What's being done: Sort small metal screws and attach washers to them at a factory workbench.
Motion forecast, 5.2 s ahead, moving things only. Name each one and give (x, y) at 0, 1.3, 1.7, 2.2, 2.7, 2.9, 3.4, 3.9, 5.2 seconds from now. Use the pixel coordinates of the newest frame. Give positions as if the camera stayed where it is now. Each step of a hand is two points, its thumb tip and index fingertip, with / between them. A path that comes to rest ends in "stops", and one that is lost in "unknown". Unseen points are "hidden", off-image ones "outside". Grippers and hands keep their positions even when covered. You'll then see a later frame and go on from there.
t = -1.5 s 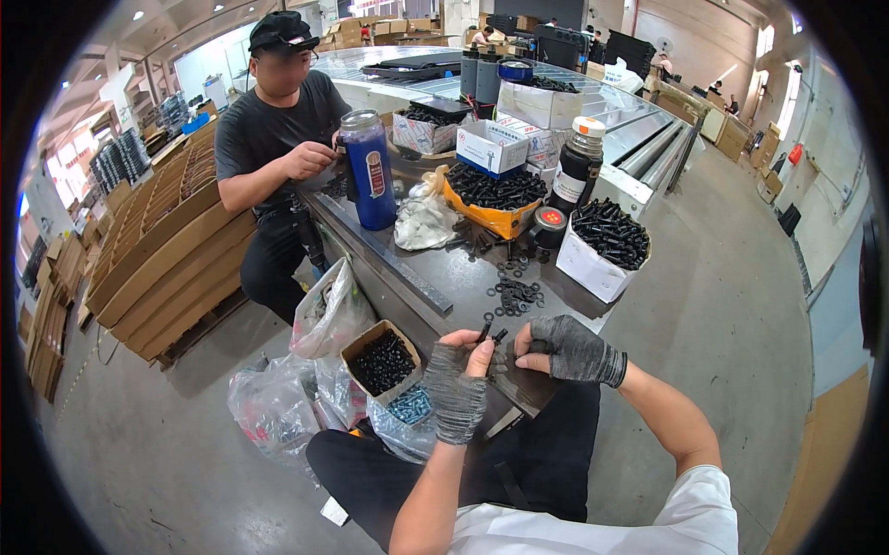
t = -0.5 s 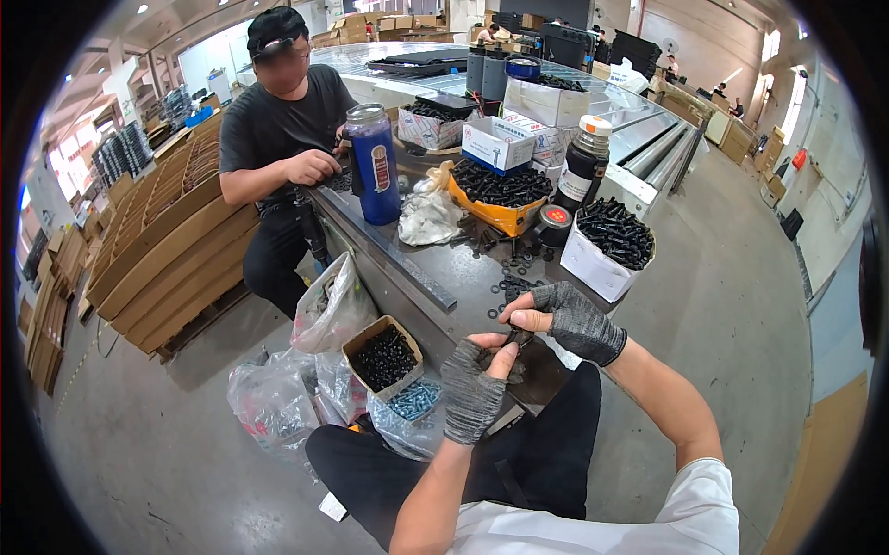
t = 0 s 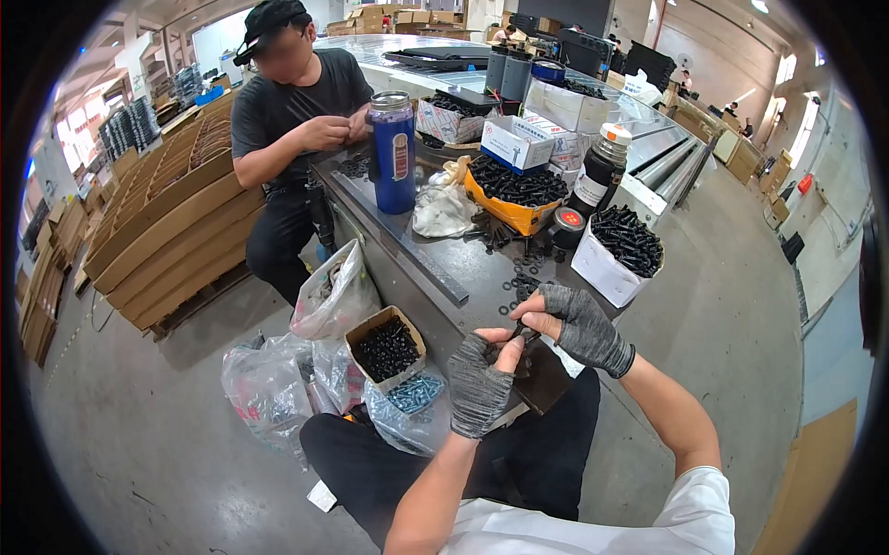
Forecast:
small bunch of black screws: (518, 332) (400, 335) hidden hidden hidden hidden hidden hidden hidden
small bunch of black screws: hidden hidden hidden hidden hidden hidden (485, 240) (483, 259) (523, 371)
left hand: (519, 341)/(511, 333) (388, 379)/(383, 364) (368, 395)/(370, 388) (366, 397)/(371, 390) (358, 398)/(360, 394) (348, 400)/(351, 394) (393, 389)/(396, 383) (473, 322)/(475, 314) (517, 378)/(513, 358)
right hand: (527, 320)/(517, 315) (401, 344)/(397, 337) (400, 317)/(395, 313) (404, 318)/(400, 310) (392, 361)/(390, 356) (444, 351)/(442, 339) (492, 255)/(490, 244) (492, 267)/(481, 254) (535, 379)/(525, 365)

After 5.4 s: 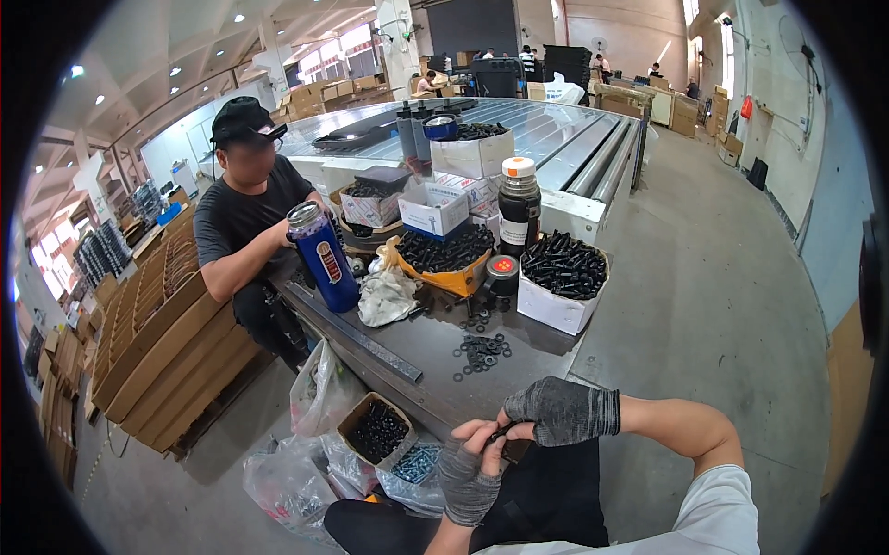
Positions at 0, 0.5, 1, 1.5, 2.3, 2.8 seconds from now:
small bunch of black screws: (497, 433) (483, 419) stops
left hand: (499, 438)/(493, 424) (483, 427)/(476, 418) stops
right hand: (512, 435)/(504, 424) (508, 377)/(497, 359) (512, 340)/(486, 314) (506, 334)/(481, 311) (517, 340)/(491, 312) (500, 334)/(477, 310)

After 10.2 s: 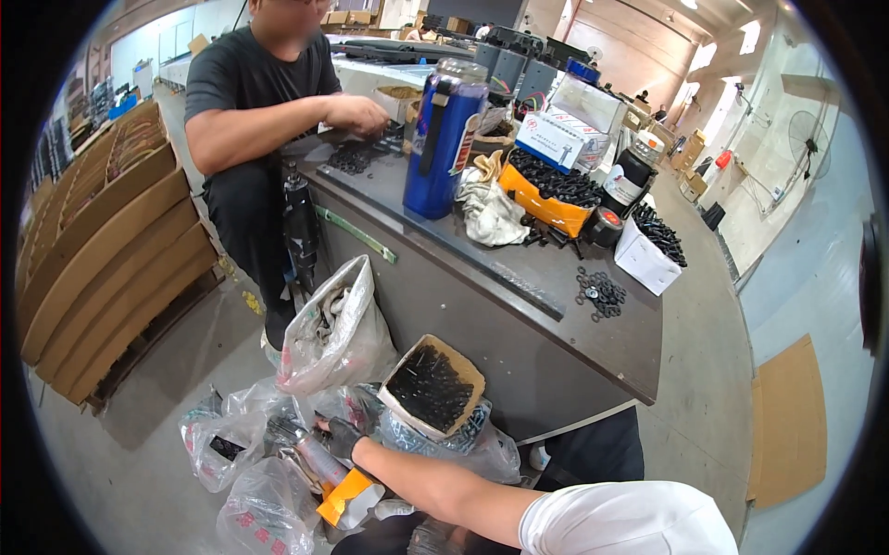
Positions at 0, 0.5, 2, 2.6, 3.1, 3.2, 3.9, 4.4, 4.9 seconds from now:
small bunch of black screws: hidden hidden (480, 499) (537, 464) (613, 327) (609, 325) (608, 316) (621, 294) (608, 287)
handful of black washers: (324, 426) (325, 444) (593, 276) stops
black washer: hidden hidden hidden hidden (620, 317) (620, 317) (617, 320) (631, 293) (630, 286)
right hand: (315, 419)/(309, 418) (322, 416)/(307, 416) (608, 257)/(590, 247) (623, 303)/(617, 285) (626, 323)/(623, 311) (628, 324)/(624, 311) (622, 327)/(620, 318) (642, 294)/(623, 302) (638, 283)/(630, 286)

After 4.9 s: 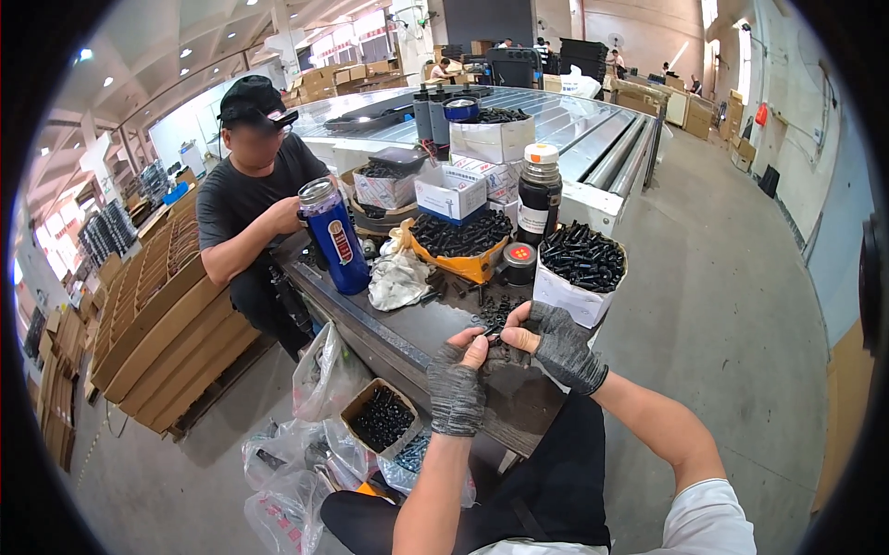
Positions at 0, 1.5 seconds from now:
small bunch of black screws: (490, 334) (471, 334)
black washer: (500, 333) (468, 323)
right hand: (505, 330)/(508, 332) (471, 326)/(474, 316)

